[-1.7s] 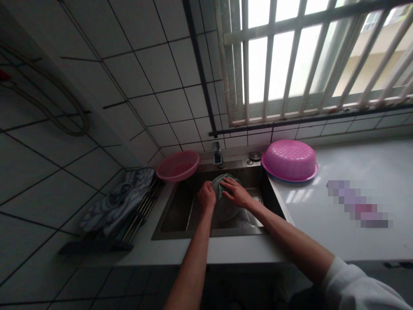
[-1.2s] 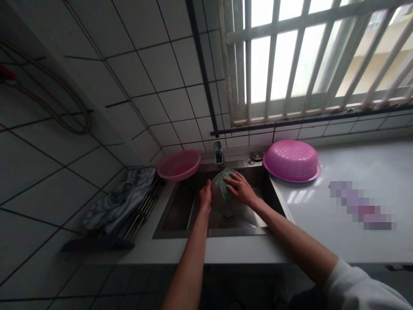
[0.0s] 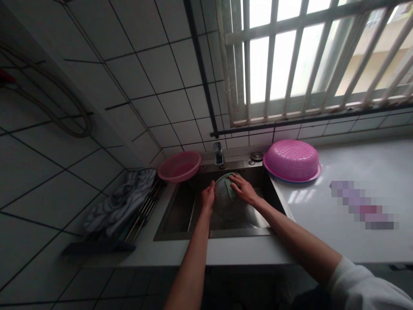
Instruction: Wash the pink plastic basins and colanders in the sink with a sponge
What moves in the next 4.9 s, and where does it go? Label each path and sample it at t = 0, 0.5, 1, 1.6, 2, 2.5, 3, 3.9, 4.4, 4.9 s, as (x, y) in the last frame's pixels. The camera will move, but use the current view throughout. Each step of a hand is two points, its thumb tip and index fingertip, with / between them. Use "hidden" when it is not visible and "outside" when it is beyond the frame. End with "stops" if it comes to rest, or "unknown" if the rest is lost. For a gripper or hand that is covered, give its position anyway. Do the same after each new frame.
green cleaning cloth: (230, 186) (225, 184) (224, 186) (231, 188) (226, 185) (224, 183) (224, 184) (221, 180) (237, 176) (224, 181)
left hand: (214, 181)/(216, 192) (217, 182)/(219, 188) (216, 180)/(219, 190) (212, 180)/(214, 191) (209, 181)/(213, 193) (215, 181)/(217, 192) (211, 186)/(214, 187) (208, 182)/(211, 190) (208, 182)/(212, 191) (204, 182)/(211, 189)
right hand: (231, 185)/(227, 177) (222, 208)/(212, 207) (228, 190)/(223, 183) (232, 185)/(229, 177) (229, 187)/(224, 180) (227, 190)/(223, 180) (223, 200)/(215, 191) (225, 189)/(222, 179) (238, 177)/(234, 172) (224, 191)/(216, 181)

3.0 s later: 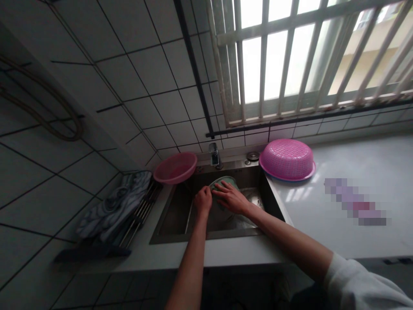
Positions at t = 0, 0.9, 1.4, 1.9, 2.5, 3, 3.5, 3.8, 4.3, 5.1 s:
translucent white colander: (226, 198) (222, 195) (222, 195) (222, 195) (214, 192) (211, 194) (153, 176) (174, 161) (172, 163) (173, 166)
green cleaning cloth: (220, 185) (218, 181) (233, 177) (221, 182) (224, 177) (231, 182) (240, 200) (242, 206) (240, 198) (295, 175)
left hand: (207, 188)/(211, 188) (204, 183)/(208, 192) (205, 183)/(209, 192) (200, 184)/(208, 190) (193, 188)/(200, 193) (190, 193)/(196, 196) (131, 208)/(142, 212) (180, 166)/(175, 170) (188, 176)/(177, 176) (201, 184)/(201, 175)
right hand: (220, 201)/(212, 192) (222, 190)/(218, 180) (234, 178)/(231, 173) (220, 192)/(212, 182) (223, 190)/(219, 176) (233, 181)/(227, 173) (236, 199)/(236, 203) (239, 205)/(236, 207) (234, 196)/(238, 197) (274, 174)/(274, 175)

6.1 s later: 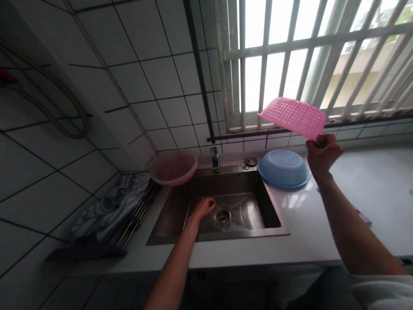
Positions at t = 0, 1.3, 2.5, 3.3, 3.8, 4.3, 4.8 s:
green cleaning cloth: (321, 142) (245, 188) (243, 199) (243, 195) (245, 200) (244, 192) (242, 194)
bright pink colander: (293, 118) (223, 191) (221, 195) stops
left hand: (215, 205)/(217, 206) (216, 155)/(220, 149) (203, 193)/(205, 184) (208, 193)/(207, 182) (206, 195)/(208, 183) (213, 197)/(212, 183) (211, 198)/(208, 185)
right hand: (312, 142)/(315, 139) (241, 188)/(243, 189) (240, 196)/(244, 195) (240, 192)/(242, 191) (242, 196)/(244, 195) (242, 189)/(241, 187) (240, 192)/(238, 188)

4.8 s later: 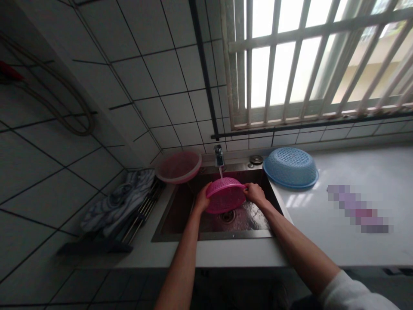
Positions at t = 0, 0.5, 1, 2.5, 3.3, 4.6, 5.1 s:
green cleaning cloth: (246, 192) (247, 192) (246, 190) (244, 188) (243, 193) (238, 186) (242, 181)
left hand: (215, 196)/(212, 183) (214, 196)/(213, 183) (214, 188)/(210, 172) (207, 192)/(208, 182) (208, 190)/(208, 183) (215, 193)/(214, 185) (215, 191)/(212, 182)
right hand: (244, 190)/(242, 186) (244, 190)/(243, 188) (244, 187)/(245, 187) (241, 182)/(239, 182) (238, 189)/(237, 192) (241, 178)/(233, 183) (245, 173)/(238, 174)

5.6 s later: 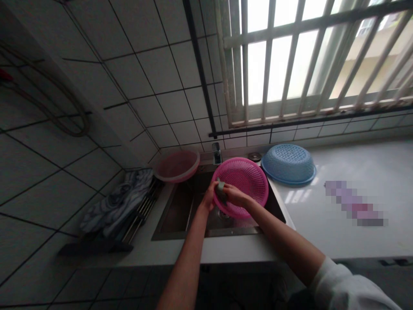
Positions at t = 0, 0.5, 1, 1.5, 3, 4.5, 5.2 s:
green cleaning cloth: (221, 191) (225, 187) (221, 196) (219, 200) (218, 199) (225, 185) (219, 196)
bright pink colander: (240, 188) (245, 197) (241, 196) (239, 194) (238, 193) (241, 197) (240, 197)
right hand: (219, 192)/(217, 190) (223, 186)/(223, 181) (220, 195)/(219, 191) (218, 203)/(218, 202) (219, 203)/(215, 200) (225, 186)/(223, 184) (220, 199)/(217, 195)

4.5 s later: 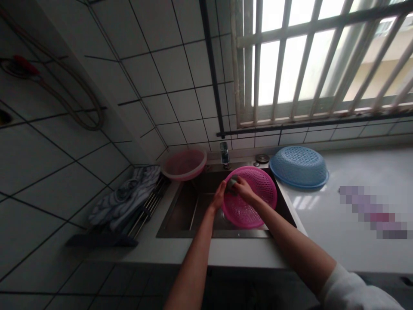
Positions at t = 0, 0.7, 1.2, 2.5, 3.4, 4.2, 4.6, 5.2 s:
green cleaning cloth: (232, 184) (226, 195) (225, 200) (226, 195) (227, 201) (233, 185) (236, 183) (227, 196)
right hand: (232, 185)/(230, 183) (227, 198)/(223, 195) (226, 203)/(222, 199) (226, 195)/(224, 193) (226, 202)/(223, 199) (233, 187)/(231, 184) (236, 183)/(234, 180) (227, 196)/(225, 195)

